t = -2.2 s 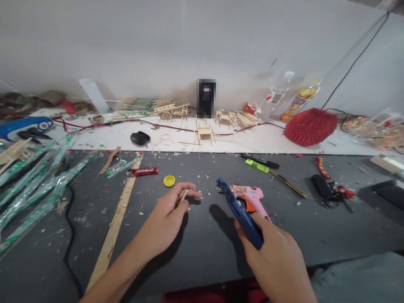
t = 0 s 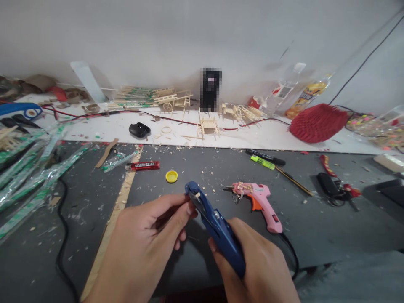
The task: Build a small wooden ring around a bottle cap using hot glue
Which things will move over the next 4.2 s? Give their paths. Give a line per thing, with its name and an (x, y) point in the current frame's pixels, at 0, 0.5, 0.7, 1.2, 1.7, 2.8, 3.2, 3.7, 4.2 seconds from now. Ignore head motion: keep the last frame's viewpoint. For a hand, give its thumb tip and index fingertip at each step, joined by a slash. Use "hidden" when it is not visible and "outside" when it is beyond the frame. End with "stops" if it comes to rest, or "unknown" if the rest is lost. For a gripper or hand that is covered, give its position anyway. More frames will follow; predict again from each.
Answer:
blue pipe cutter: (217, 227) (205, 228) (198, 221) (204, 210) (214, 203) (224, 228) (215, 231) (209, 230) (207, 228)
thin wooden stick: (179, 209) (169, 216) hidden hidden hidden (197, 202) (196, 197) (192, 193) (191, 192)
left hand: (190, 202)/(198, 203) (188, 196)/(188, 187) (181, 193)/(185, 192) (186, 185)/(191, 189) (200, 178)/(195, 175) (197, 202)/(196, 213) (193, 200)/(188, 218) (186, 197)/(184, 211) (185, 199)/(184, 209)
right hand: (220, 241)/(220, 252) (217, 248)/(216, 249) (212, 243)/(209, 242) (220, 227)/(214, 227) (233, 220)/(229, 220) (220, 247)/(223, 259) (215, 243)/(220, 256) (204, 241)/(212, 255) (203, 242)/(208, 248)

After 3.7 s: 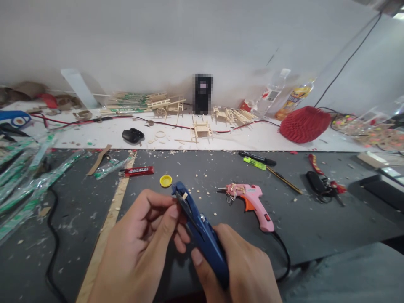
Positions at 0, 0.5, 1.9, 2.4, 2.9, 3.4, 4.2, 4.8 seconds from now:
blue pipe cutter: (202, 232) (200, 231) hidden (197, 227) (211, 214) (219, 203) (237, 201) (223, 213)
thin wooden stick: (183, 197) (183, 197) (174, 201) (169, 215) (165, 228) (161, 239) (165, 224) (180, 201)
left hand: (177, 201)/(176, 216) (176, 203)/(176, 214) (173, 196)/(173, 189) (177, 201)/(179, 201) (192, 200)/(192, 194) (188, 183)/(188, 185) (180, 185)/(181, 185) (181, 197)/(191, 216)

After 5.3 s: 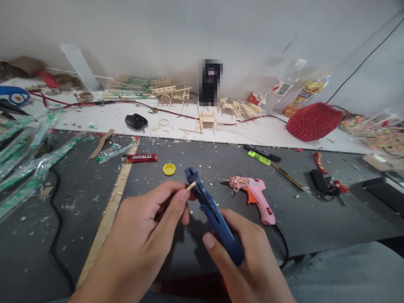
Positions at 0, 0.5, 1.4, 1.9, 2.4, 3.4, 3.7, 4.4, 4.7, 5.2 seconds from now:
blue pipe cutter: (214, 216) (213, 221) (211, 222) (210, 222) (200, 219) (215, 199) (226, 193) (172, 201) (172, 223) (235, 218)
thin wooden stick: (189, 189) (168, 214) (193, 192) (192, 192) (161, 205) hidden hidden hidden hidden (184, 253)
left hand: (184, 188)/(184, 217) (183, 197)/(197, 198) (184, 193)/(187, 220) (183, 195)/(180, 225) (176, 184)/(176, 191) (199, 182)/(196, 181) (194, 179)/(193, 177) (219, 205)/(202, 178) (197, 199)/(183, 192) (208, 222)/(192, 191)
right hand: (204, 229)/(202, 228) (212, 234)/(210, 224) (212, 239)/(211, 235) (212, 240)/(210, 238) (209, 239)/(208, 241) (228, 213)/(232, 213) (237, 202)/(243, 183) (185, 232)/(191, 187) outside/(198, 190) (231, 247)/(224, 221)

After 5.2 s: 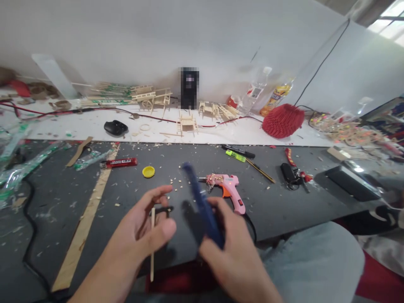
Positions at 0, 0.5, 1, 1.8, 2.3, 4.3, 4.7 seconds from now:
blue pipe cutter: (205, 210) (238, 192) (234, 206) (196, 218) (183, 221) hidden (174, 225)
thin wooden stick: (152, 243) (165, 216) (140, 207) (159, 196) (159, 196) (164, 195) (160, 198)
left hand: (173, 214)/(166, 190) (179, 198)/(180, 187) (154, 184)/(157, 186) (161, 190)/(155, 226) (159, 196)/(148, 234) (159, 199)/(163, 224) (154, 194)/(162, 187)
right hand: (200, 236)/(195, 215) (229, 197)/(219, 192) (215, 220)/(212, 212) (188, 236)/(197, 215) (174, 242)/(182, 226) unknown

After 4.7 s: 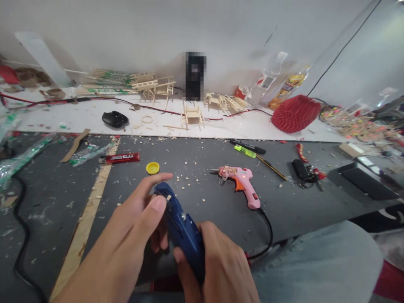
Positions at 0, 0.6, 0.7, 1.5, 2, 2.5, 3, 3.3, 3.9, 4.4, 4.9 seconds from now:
blue pipe cutter: (184, 228) (182, 205) (181, 201) (205, 189) (215, 185) (203, 208) (201, 216) (203, 222) (200, 222) (187, 218) (194, 211)
thin wooden stick: (168, 199) (162, 205) (161, 206) (155, 213) (159, 204) (165, 193) (169, 193) (175, 194) (158, 207) hidden hidden
left hand: (163, 195)/(169, 186) (171, 183)/(173, 179) (172, 181)/(173, 178) (179, 174)/(179, 179) (175, 179)/(177, 180) (167, 193)/(172, 212) (171, 191)/(160, 233) (169, 200)/(169, 232) (168, 200)/(168, 218) (169, 192)/(169, 189) (180, 188)/(179, 181)
right hand: (179, 242)/(188, 249) (201, 222)/(196, 218) (202, 219)/(197, 218) (218, 204)/(221, 193) (223, 200)/(233, 169) (191, 227)/(182, 212) (193, 231)/(188, 225) (204, 234)/(198, 219) (209, 241)/(205, 241) (207, 238)/(202, 236) (216, 228)/(209, 230)

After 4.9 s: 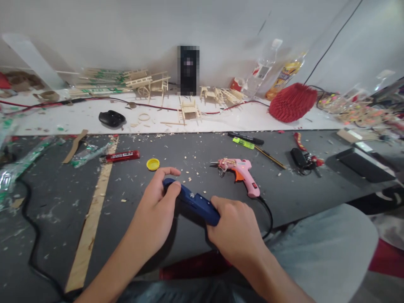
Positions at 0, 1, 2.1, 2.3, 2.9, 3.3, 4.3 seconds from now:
blue pipe cutter: (197, 203) (215, 184) (202, 208) (201, 210) (198, 207) (197, 210) (193, 210)
right hand: (219, 218)/(212, 220) (231, 196)/(234, 170) (189, 227)/(190, 225) (193, 228)/(194, 222) (196, 227)/(199, 230) (193, 228)/(196, 231) (190, 231)/(190, 231)

